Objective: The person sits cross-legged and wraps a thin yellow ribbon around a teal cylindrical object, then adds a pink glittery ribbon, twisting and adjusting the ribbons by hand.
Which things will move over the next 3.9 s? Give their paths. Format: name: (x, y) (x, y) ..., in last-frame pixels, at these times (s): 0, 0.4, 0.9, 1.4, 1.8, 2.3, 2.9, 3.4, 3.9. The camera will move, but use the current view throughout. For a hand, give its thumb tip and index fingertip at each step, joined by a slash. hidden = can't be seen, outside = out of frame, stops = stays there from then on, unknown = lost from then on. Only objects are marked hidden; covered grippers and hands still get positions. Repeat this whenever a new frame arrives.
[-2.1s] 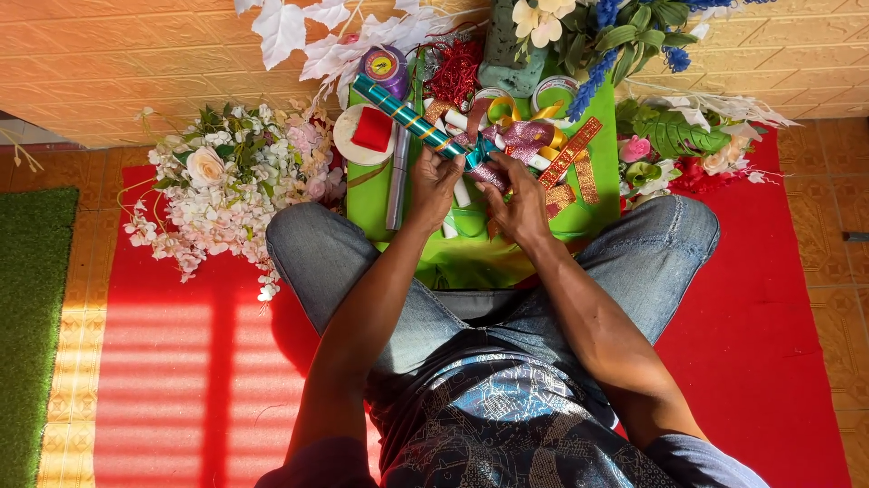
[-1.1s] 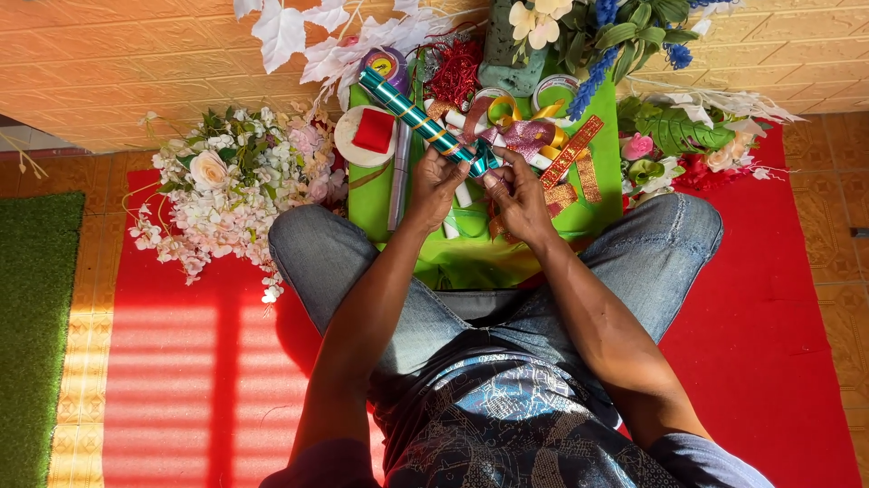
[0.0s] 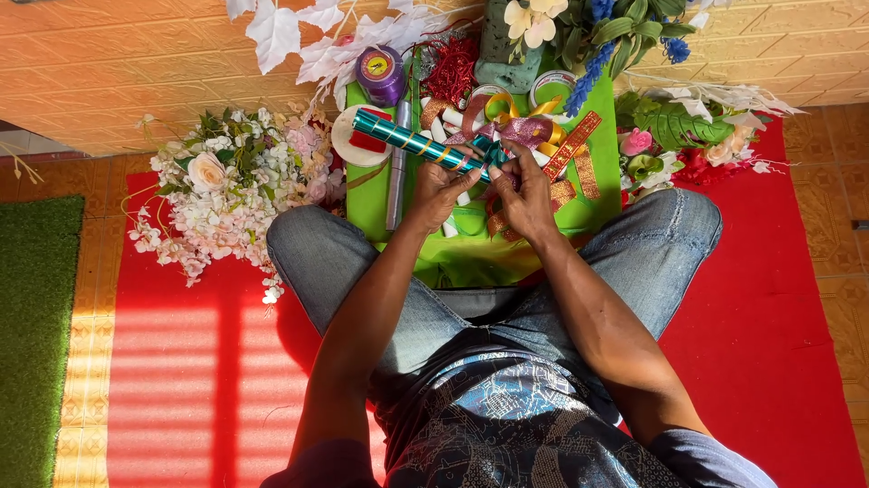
teal tube with yellow ribbon spiral and pink glitter end: (430, 149) (430, 154) (433, 150) (436, 149) (436, 167) (436, 168) (435, 151) (481, 144) (469, 132)
left hand: (482, 171)/(476, 152) (481, 172)/(476, 151) (466, 162)/(471, 171) (478, 193)/(472, 161) (481, 186)/(471, 165) (464, 174)/(458, 158) (446, 153)/(445, 161) (489, 144)/(484, 162) (477, 133)/(476, 135)
right hand: (494, 169)/(501, 142) (494, 170)/(504, 139) (493, 171)/(505, 136) (490, 168)/(502, 135) (482, 179)/(489, 143) (529, 155)/(531, 125) (488, 178)/(501, 139) (470, 111)/(506, 59) (513, 123)/(507, 122)

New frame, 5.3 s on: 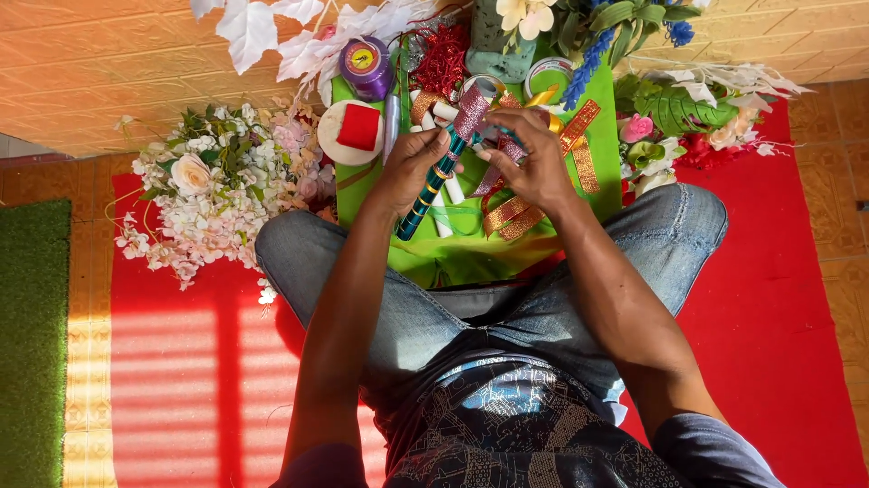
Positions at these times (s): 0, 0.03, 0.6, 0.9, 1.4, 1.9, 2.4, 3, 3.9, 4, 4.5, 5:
left hand: (445, 134)/(459, 148) (446, 135)/(460, 149) (456, 140)/(471, 154) (444, 138)/(457, 153) (439, 129)/(456, 139) (416, 133)/(428, 128) (413, 129)/(407, 120) (409, 131)/(408, 130) (417, 130)/(408, 139) (413, 129)/(407, 136) (398, 127)/(396, 134) (396, 126)/(394, 134)
right hand: (485, 148)/(484, 117) (484, 148)/(483, 121) (484, 142)/(488, 148) (501, 126)/(500, 130) (470, 160)/(463, 149) (443, 208)/(440, 195) (451, 201)/(445, 191) (444, 201)/(438, 195) (441, 205)/(438, 198) (442, 203)/(438, 197) (439, 205)/(436, 200) (441, 210)/(436, 205)

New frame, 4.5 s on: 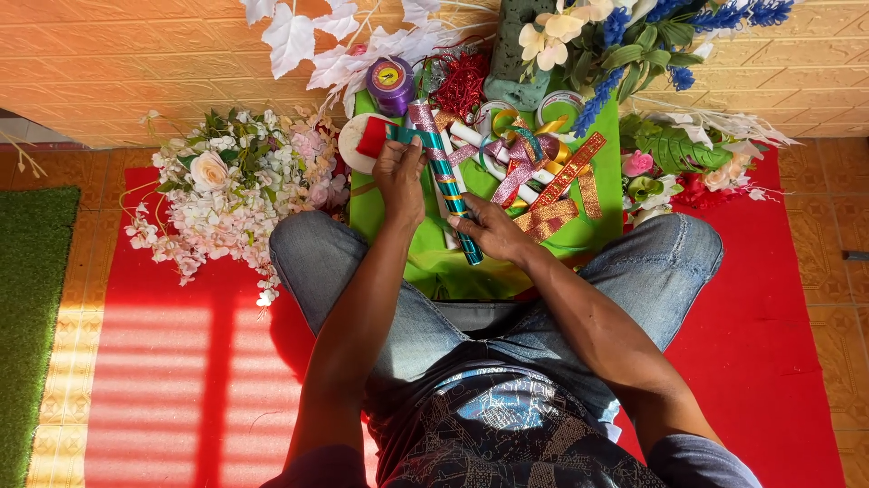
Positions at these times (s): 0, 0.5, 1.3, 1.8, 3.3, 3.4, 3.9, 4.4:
teal tube with yellow ribbon spiral and pink glitter end: (447, 180) (445, 181) (441, 183) (443, 180) (435, 185) (436, 186) (457, 197) (450, 191)
left hand: (417, 140)/(415, 147) (416, 139)/(413, 147) (408, 139)/(407, 138) (417, 139)/(422, 138) (399, 141)/(410, 144) (399, 142)/(410, 145) (431, 149)/(442, 152) (419, 145)/(432, 151)
right hand: (451, 215)/(448, 211) (452, 220)/(448, 216) (456, 220)/(454, 212) (455, 216)/(454, 205) (447, 219)/(443, 210) (450, 219)/(446, 214) (463, 203)/(464, 218) (460, 202)/(454, 219)

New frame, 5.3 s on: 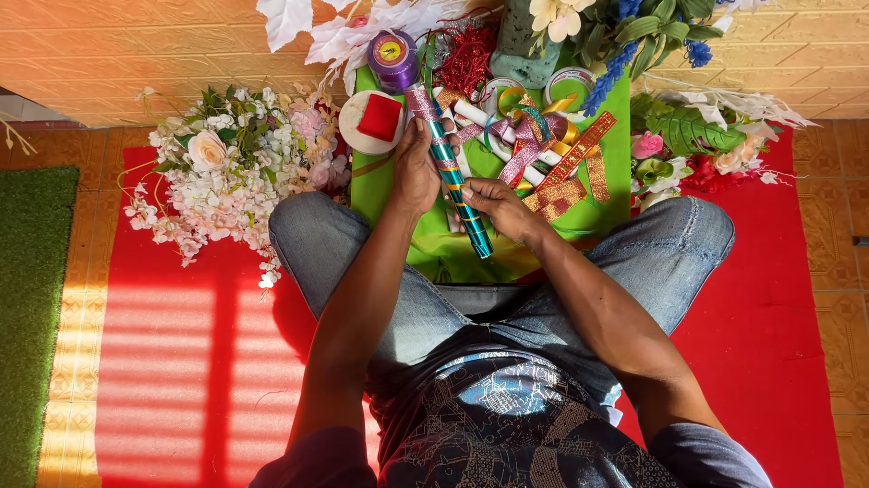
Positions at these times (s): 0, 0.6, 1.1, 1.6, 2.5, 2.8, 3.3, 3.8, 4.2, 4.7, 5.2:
teal tube with yellow ribbon spiral and pink glitter end: (451, 171) (443, 167) (436, 166) (436, 169) (426, 157) (425, 152) (448, 155) (437, 147) (429, 165) stops
left hand: (420, 120)/(434, 124) (406, 117)/(420, 110) (381, 115)/(408, 115) (384, 114)/(412, 117) (368, 119)/(381, 119) (361, 127)/(371, 131) (395, 145)/(410, 145) (362, 133)/(380, 135) (367, 140)/(379, 147) (369, 134)/(383, 143) (385, 138)/(389, 148)
right hand: (462, 191)/(459, 210) (465, 182)/(452, 200) (455, 204)/(458, 193) (453, 205)/(456, 212) (492, 160)/(471, 174) (511, 154)/(487, 144) (494, 168)/(498, 131) (509, 163)/(511, 134) (494, 180)/(488, 167) (490, 186)/(492, 158) (483, 196)/(480, 174)

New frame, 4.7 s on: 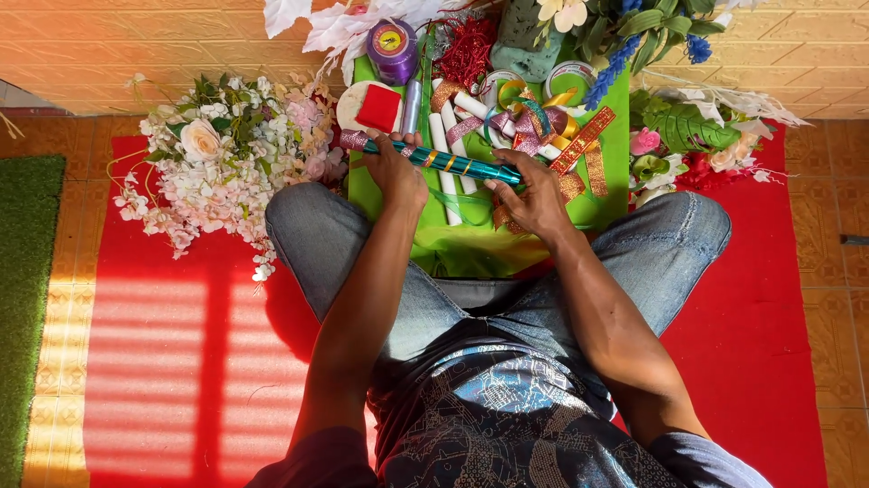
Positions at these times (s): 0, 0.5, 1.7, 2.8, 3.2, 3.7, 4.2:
teal tube with yellow ribbon spiral and pink glitter end: (432, 157) (431, 162) (527, 140) (529, 133) (536, 135) (519, 131) (467, 133)
left hand: (370, 126)/(384, 136) (386, 130)/(389, 141) (455, 130)/(459, 140) (497, 172)/(490, 152) (513, 193)/(508, 162) (480, 187)/(477, 136) (458, 108)/(464, 94)
right hand: (492, 180)/(495, 152) (485, 190)/(482, 168) (564, 139)/(542, 156) (506, 158)/(492, 166) (515, 153)/(497, 160) (494, 180)/(491, 162) (477, 199)/(482, 171)

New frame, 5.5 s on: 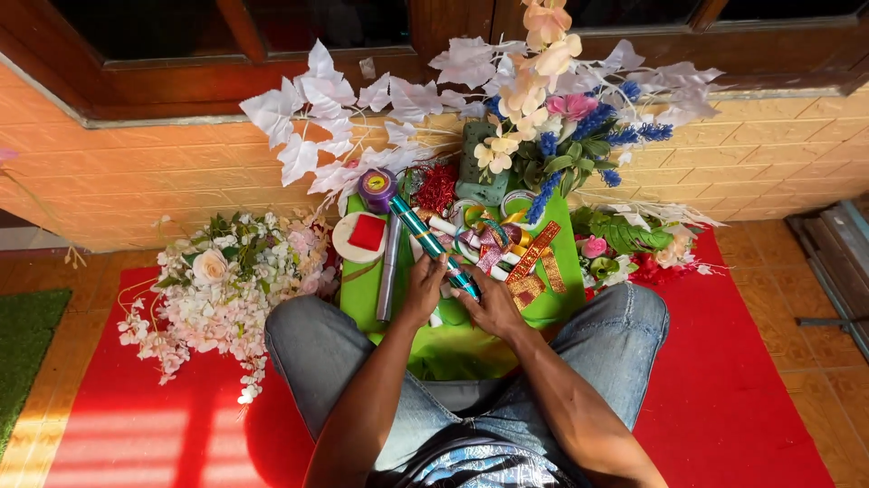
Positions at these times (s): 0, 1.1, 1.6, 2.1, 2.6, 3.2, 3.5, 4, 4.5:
left hand: (445, 253)/(451, 246) (434, 256)/(438, 253) (408, 248)/(414, 249) (415, 244)/(420, 242) (410, 243)/(419, 239) (445, 256)/(434, 237) (444, 257)/(440, 240) (454, 263)/(448, 243) (466, 272)/(460, 256)

